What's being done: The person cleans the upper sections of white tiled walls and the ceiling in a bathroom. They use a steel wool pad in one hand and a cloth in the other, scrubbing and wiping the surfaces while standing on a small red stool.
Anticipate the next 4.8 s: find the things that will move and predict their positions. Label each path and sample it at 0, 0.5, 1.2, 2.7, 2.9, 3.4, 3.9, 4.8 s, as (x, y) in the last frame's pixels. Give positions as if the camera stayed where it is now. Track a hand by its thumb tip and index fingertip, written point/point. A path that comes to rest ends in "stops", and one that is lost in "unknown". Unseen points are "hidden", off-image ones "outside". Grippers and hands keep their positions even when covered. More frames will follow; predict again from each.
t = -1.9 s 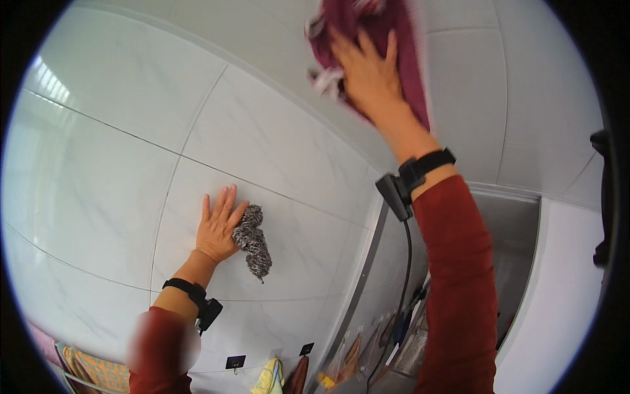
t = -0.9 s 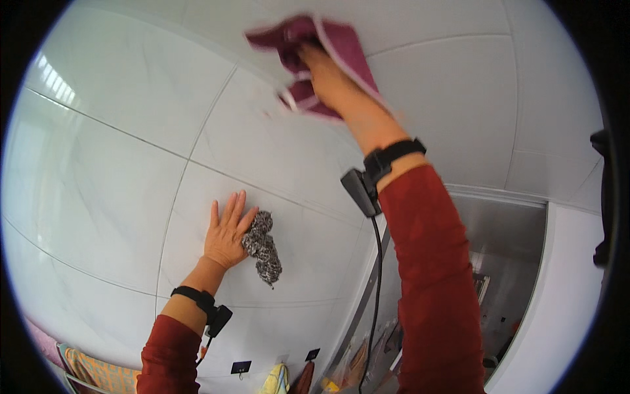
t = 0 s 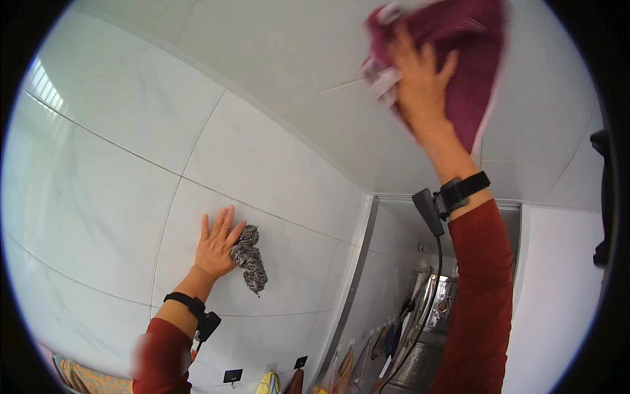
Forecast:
maroon cloth with white trim: (458, 59) (342, 35) (400, 175) (417, 156) (354, 206) outside outside hidden
steel wool pad: (249, 258) (249, 259) hidden (238, 258) (237, 256) (213, 350) outside hidden
right hand: (405, 63)/(402, 30) (323, 56)/(321, 32) (411, 162)/(409, 161) (395, 144)/(422, 135) (356, 198)/(365, 172) (292, 376)/(276, 370) outside unknown

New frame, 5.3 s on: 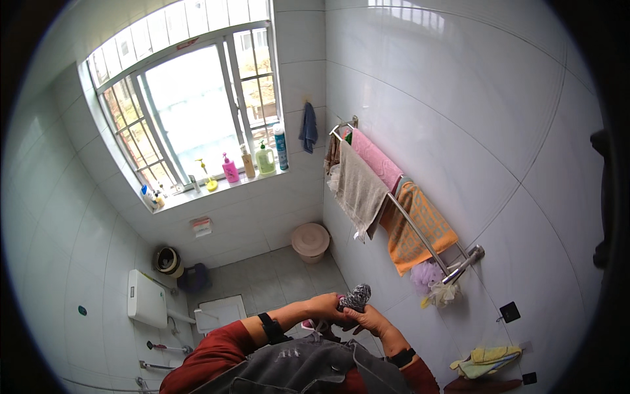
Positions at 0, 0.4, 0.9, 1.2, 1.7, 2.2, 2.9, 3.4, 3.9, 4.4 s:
maroon cloth with white trim: (315, 324) (322, 313) (252, 282) (251, 278) (209, 252) (78, 88) hidden hidden hidden hidden
steel wool pad: (355, 298) (452, 270) (490, 255) (513, 243) (550, 221) (545, 214) (551, 216) (542, 222) (531, 272) (542, 301)
left hand: (347, 321)/(342, 309) (321, 310)/(337, 288) (239, 279)/(242, 274) (229, 275)/(238, 265) (183, 250)/(211, 228) (55, 90)/(75, 58) unknown
right hand: (345, 310)/(342, 310) (430, 284)/(438, 268) unknown

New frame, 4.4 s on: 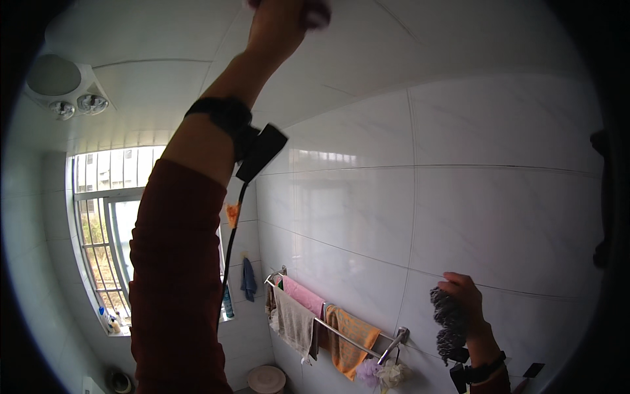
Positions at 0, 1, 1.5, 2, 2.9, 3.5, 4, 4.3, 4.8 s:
maroon cloth with white trim: (310, 12) (174, 63) (116, 63) (155, 59) (161, 60) (247, 73) (128, 133) (116, 238) (135, 331)
steel wool pad: (449, 323) (463, 322) (434, 314) (408, 316) (393, 324) (400, 326) (385, 319) (384, 311) (404, 297)
left hand: (301, 23)/(300, 12) (175, 54)/(170, 50) (115, 59)/(124, 51) (172, 50)/(148, 39) (182, 49)/(180, 46) (251, 63)/(241, 56) (135, 127)/(132, 124) (115, 214)/(115, 219) (130, 304)/(134, 310)
right hand: (440, 301)/(442, 285) (457, 308)/(456, 301) (425, 299)/(421, 293) (398, 304)/(393, 298) (381, 316)/(379, 305) (384, 322)/(383, 313) (369, 316)/(366, 310) (371, 308)/(370, 299) (393, 296)/(398, 287)

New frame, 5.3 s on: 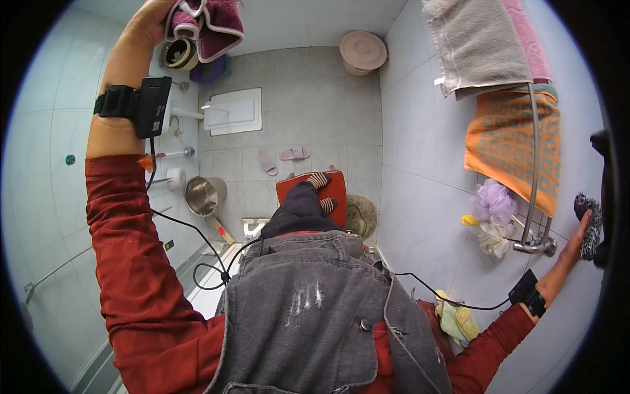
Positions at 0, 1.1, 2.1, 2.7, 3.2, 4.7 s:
steel wool pad: (589, 225) (569, 181) hidden (560, 358) (553, 345) (551, 330)
right hand: (586, 215)/(594, 207) (577, 183)/(579, 170) unknown

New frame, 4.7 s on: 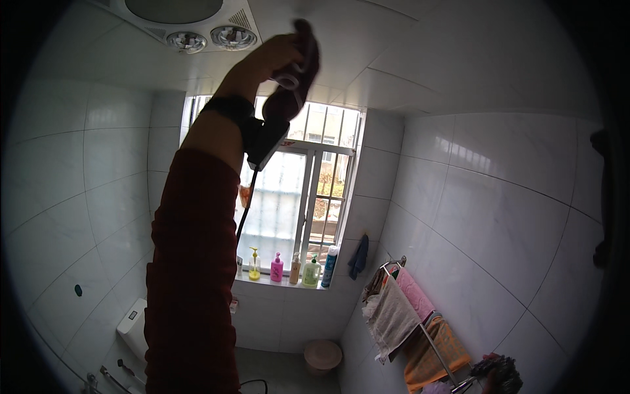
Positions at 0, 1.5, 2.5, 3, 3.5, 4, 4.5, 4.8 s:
maroon cloth with white trim: (296, 71) (326, 365) (330, 373) (333, 380) (340, 383) stops
steel wool pad: (498, 374) outside outside outside outside outside outside outside
left hand: (301, 65)/(308, 54) (320, 346)/(326, 345) (321, 360)/(329, 359) (324, 367)/(334, 366) (333, 368)/(341, 369) (341, 373)/(347, 373) stops
right hand: (493, 363)/(499, 349) outside outside outside outside outside outside outside

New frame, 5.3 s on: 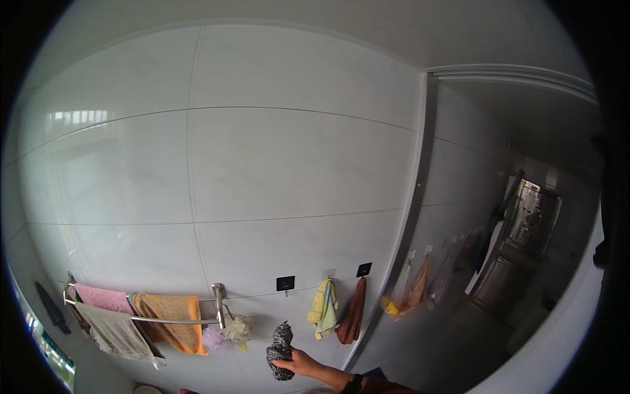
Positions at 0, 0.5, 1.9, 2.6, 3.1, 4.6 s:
maroon cloth with white trim: (186, 391) hidden outside outside (279, 385) (469, 358)
steel wool pad: (282, 352) (295, 346) (244, 383) (219, 390) (262, 367) (349, 298)
left hand: outside (197, 389)/(202, 390) outside outside (259, 377)/(267, 374) (346, 311)/(347, 300)
right hand: (272, 362)/(270, 353) (285, 356)/(288, 351) outside/(242, 381) (320, 360)/(318, 352) (276, 393)/(272, 374) (475, 351)/(482, 340)

